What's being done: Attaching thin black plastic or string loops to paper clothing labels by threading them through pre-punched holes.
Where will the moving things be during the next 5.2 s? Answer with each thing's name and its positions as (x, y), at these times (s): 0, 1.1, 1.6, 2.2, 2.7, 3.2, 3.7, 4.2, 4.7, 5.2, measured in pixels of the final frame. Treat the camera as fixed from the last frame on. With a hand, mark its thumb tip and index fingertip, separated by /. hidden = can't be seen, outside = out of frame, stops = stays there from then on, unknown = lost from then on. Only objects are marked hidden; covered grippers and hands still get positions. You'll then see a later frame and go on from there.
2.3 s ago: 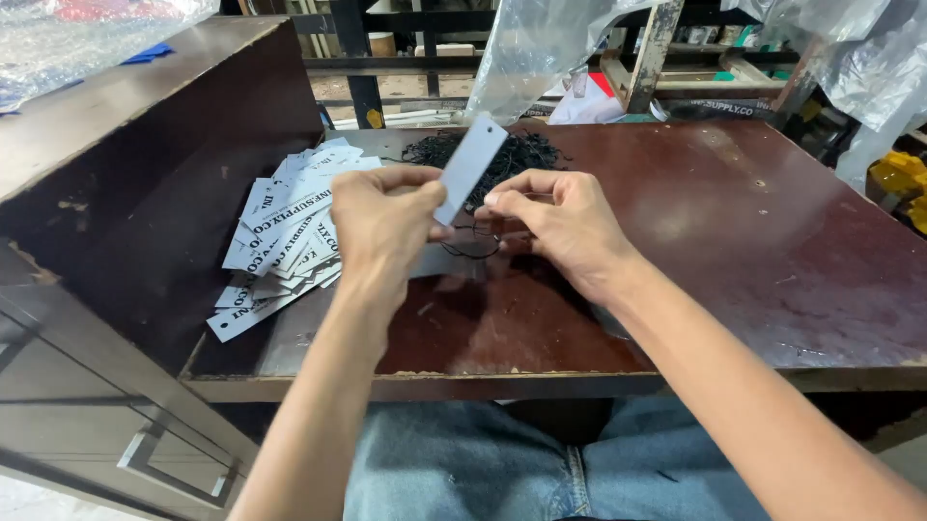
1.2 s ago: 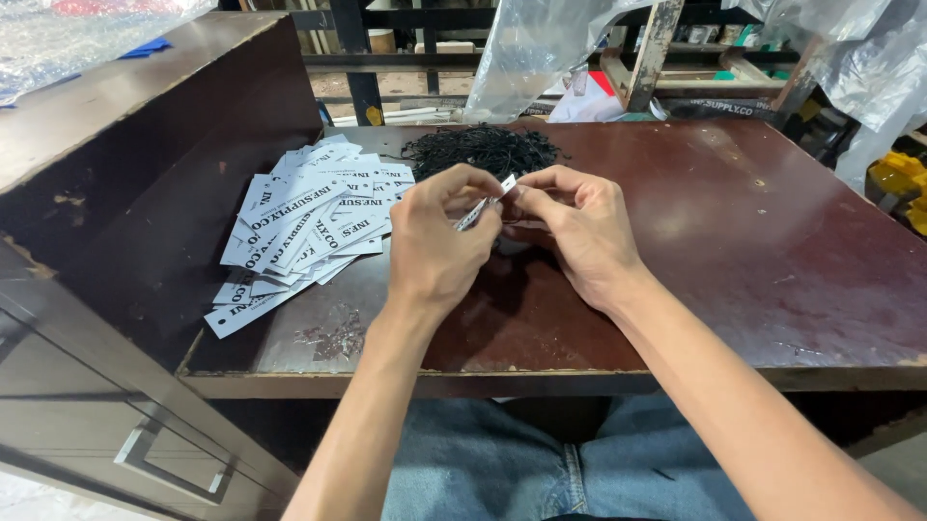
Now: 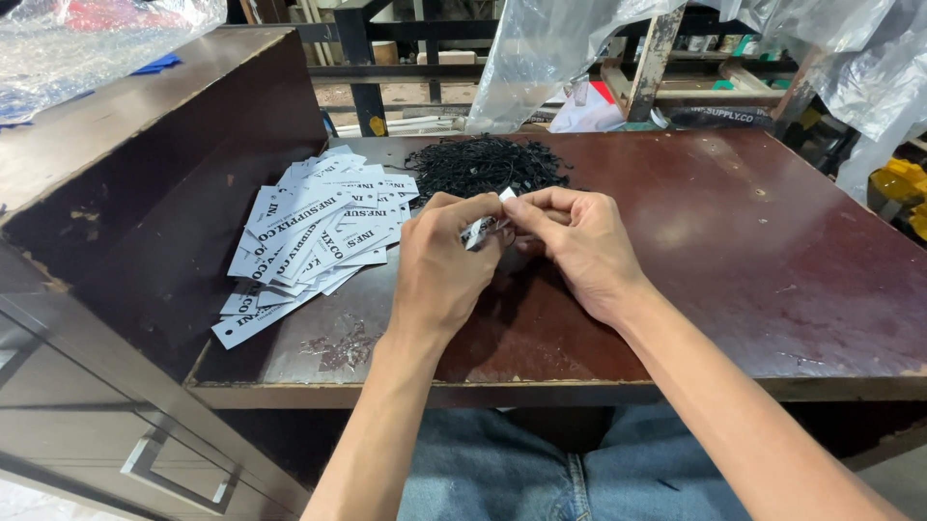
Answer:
white printed paper label: (487, 221) (483, 264) (475, 272) (472, 267) (477, 237) (436, 198) (461, 208) (738, 159) (739, 200) (739, 200)
thin black string loop: hidden hidden hidden hidden (490, 199) (498, 204) (467, 212) (617, 200) (761, 188) (761, 188)
left hand: (500, 236)/(510, 215) (483, 216)/(501, 218) (481, 219)/(488, 206) (491, 226)/(488, 200) (450, 203)/(443, 196) (392, 190)/(383, 193) (425, 184)/(413, 183) (425, 189)/(426, 198) (430, 198)/(433, 199) (451, 211)/(454, 211)
right hand: (507, 204)/(501, 208) (487, 217)/(486, 223) (488, 220)/(494, 218) (491, 213)/(495, 214) (511, 186)/(510, 189) (579, 206)/(574, 204) (499, 228)/(493, 230) (761, 182)/(762, 189) (585, 212)/(583, 205) (483, 217)/(486, 215)

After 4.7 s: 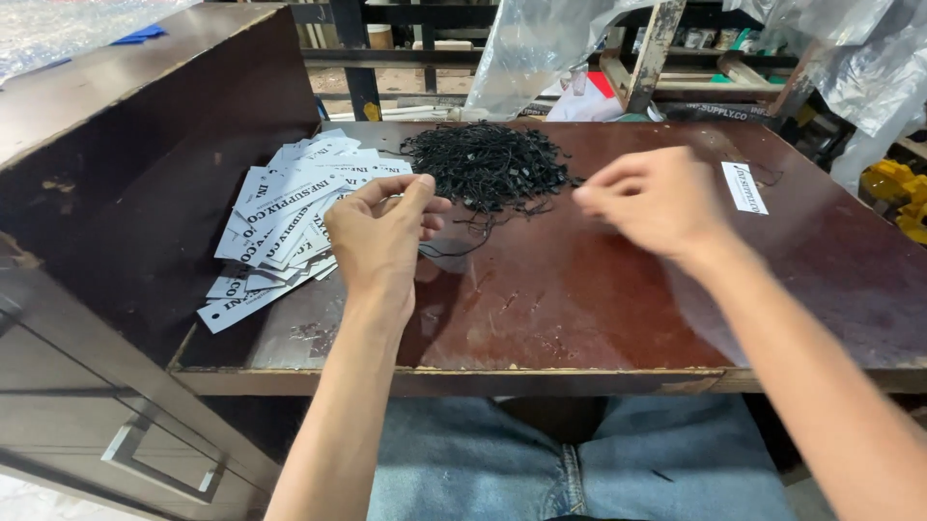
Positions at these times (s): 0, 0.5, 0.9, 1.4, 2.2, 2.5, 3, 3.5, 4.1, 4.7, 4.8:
white printed paper label: hidden hidden hidden hidden hidden hidden hidden (435, 183) (491, 200) (484, 197) (479, 198)
thin black string loop: hidden (480, 214) (489, 210) (484, 207) (538, 161) (534, 143) (501, 204) (497, 208) (518, 213) stops
left hand: (429, 181)/(431, 182) (449, 194)/(453, 196) (477, 181)/(490, 205) (482, 173)/(479, 165) (514, 237)/(534, 227) (464, 197)/(458, 197) (310, 202)/(307, 173) (443, 205)/(374, 126) (514, 215)/(502, 166) (503, 211)/(492, 161) (502, 206)/(488, 160)
right hand: (586, 200)/(584, 192) (481, 203)/(485, 202) (486, 189)/(492, 179) (479, 205)/(494, 190) (532, 114)/(520, 127) (536, 117)/(522, 123) (501, 183)/(501, 177) (501, 179)/(495, 185) (515, 175)/(500, 180) stops

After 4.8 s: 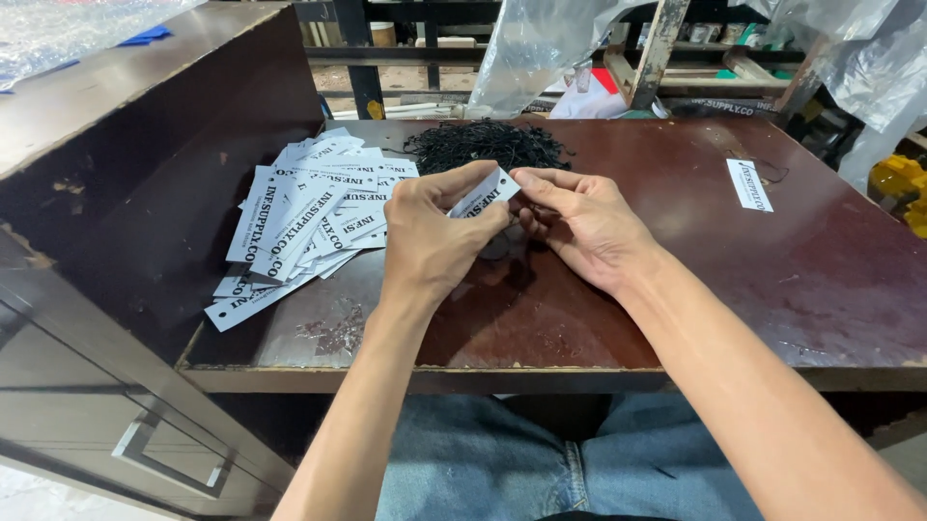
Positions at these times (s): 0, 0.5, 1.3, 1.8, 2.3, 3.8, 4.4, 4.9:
white printed paper label: (484, 197) (486, 199) (491, 201) (489, 203) (480, 204) (444, 198) (404, 159) (456, 169)
thin black string loop: (521, 211) (525, 211) (528, 215) (526, 216) hidden (469, 172) (441, 170) (463, 171)
left hand: (507, 205)/(493, 159) (517, 202)/(503, 164) (520, 204)/(504, 165) (521, 208)/(503, 167) (520, 200)/(508, 173) (422, 168)/(422, 166) (371, 165)/(371, 172) (422, 167)/(417, 173)
right hand: (518, 172)/(510, 175) (517, 183)/(523, 168) (518, 185)/(535, 174) (517, 188)/(530, 173) (501, 197)/(510, 181) (529, 180)/(530, 173) (540, 181)/(538, 177) (511, 185)/(507, 184)

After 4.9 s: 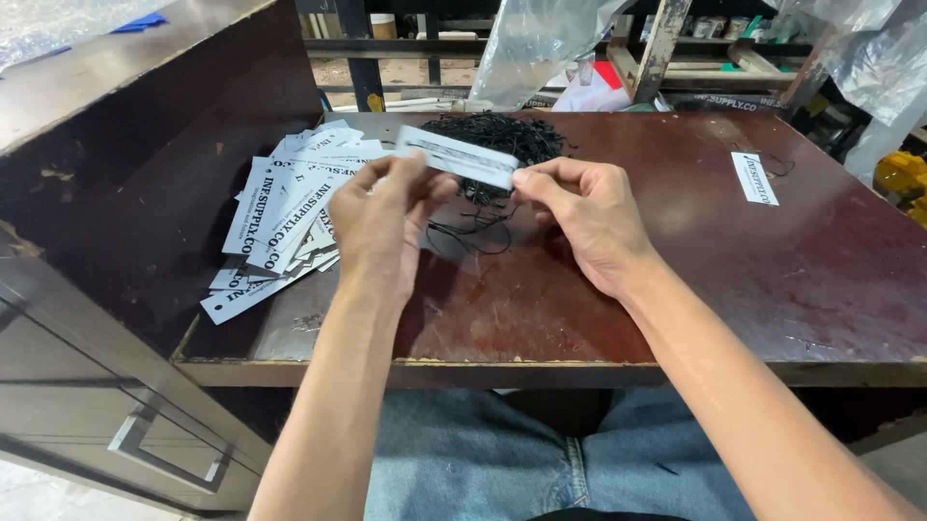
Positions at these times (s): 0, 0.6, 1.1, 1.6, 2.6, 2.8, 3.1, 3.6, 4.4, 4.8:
white printed paper label: (456, 156) (596, 136) (758, 175) stops
thin black string loop: (463, 159) (621, 146) (701, 140) (691, 140) stops
thin black string loop: (482, 250) (482, 250) (482, 250) (482, 250) (482, 250) (482, 250) (461, 238) (467, 240) (443, 203) (486, 226)
left hand: (421, 156)/(417, 164) (447, 154)/(445, 158) (441, 160)/(448, 172) (441, 171)/(449, 175) (404, 170)/(412, 172) (365, 170)/(369, 169) (364, 171)/(372, 173) (401, 174)/(409, 170) (424, 171)/(440, 175) (325, 191)/(321, 162)
right hand: (512, 176)/(508, 175) (624, 170)/(620, 169) (781, 167)/(787, 185) (496, 203)/(493, 196) (482, 214)/(477, 209) (468, 212)/(466, 208) (449, 234)/(450, 234) (455, 217)/(464, 232) (433, 170)/(432, 181) (470, 174)/(470, 171)

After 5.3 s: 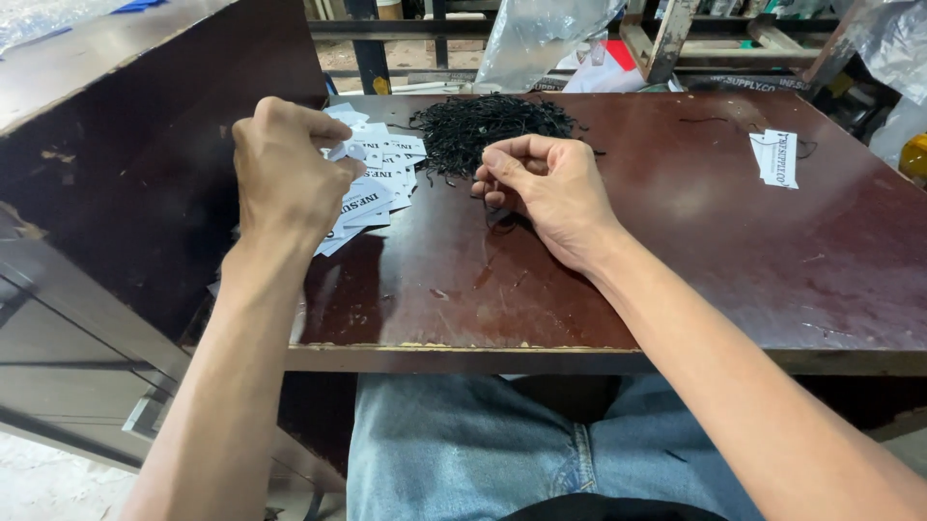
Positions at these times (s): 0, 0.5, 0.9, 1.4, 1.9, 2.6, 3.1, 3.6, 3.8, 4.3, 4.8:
white printed paper label: (345, 152) (362, 142) (471, 166) (460, 175) (462, 218) (480, 220) (489, 212) (478, 169) (470, 161) (456, 148) (451, 146)
thin black string loop: (495, 210) (492, 212) (494, 200) hidden hidden hidden (473, 163) (496, 140) (512, 136) (508, 157) (494, 158)
left hand: (342, 166)/(346, 130) (377, 160)/(372, 115) (497, 177)/(478, 148) (488, 181)/(474, 149) (498, 186)/(476, 151) (469, 178)/(461, 159) (472, 176)/(459, 155) (444, 149)/(432, 145) (432, 144)/(422, 133) (416, 139)/(403, 130) (407, 140)/(395, 131)
right hand: (483, 152)/(481, 153) (481, 159)/(478, 158) (478, 160)/(472, 157) (484, 144)/(470, 159) (476, 162)/(472, 165) (469, 170)/(460, 161) (481, 153)/(476, 157) (515, 120)/(511, 120) (534, 116)/(537, 106) (582, 141)/(583, 137) (573, 183)/(578, 189)

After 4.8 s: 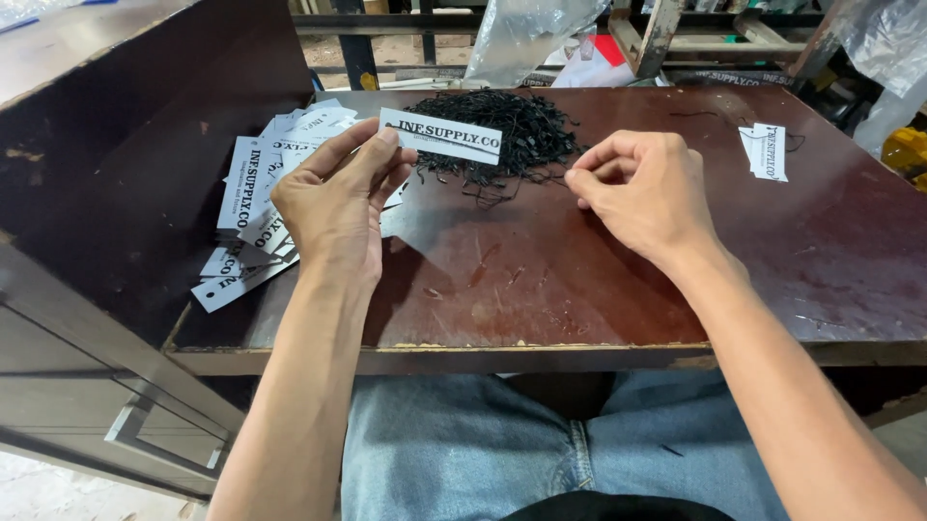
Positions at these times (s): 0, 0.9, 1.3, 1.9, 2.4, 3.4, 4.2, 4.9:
white printed paper label: (440, 136) (536, 123) (790, 113) (745, 147) stops
thin black string loop: (485, 151) hidden hidden (686, 131) stops
left hand: (394, 133)/(382, 124) (421, 133)/(420, 128) (412, 141)/(421, 138) (415, 154)/(427, 145) (412, 156)/(424, 148) (426, 141)/(438, 149) (397, 133)/(394, 121) (417, 152)/(413, 144)
right hand: (565, 177)/(571, 183) (579, 178)/(571, 171) (803, 148)/(807, 150) (547, 178)/(546, 167) (450, 189)/(458, 187) (418, 203)/(429, 219) (473, 139)/(473, 139) (494, 151)/(464, 122)

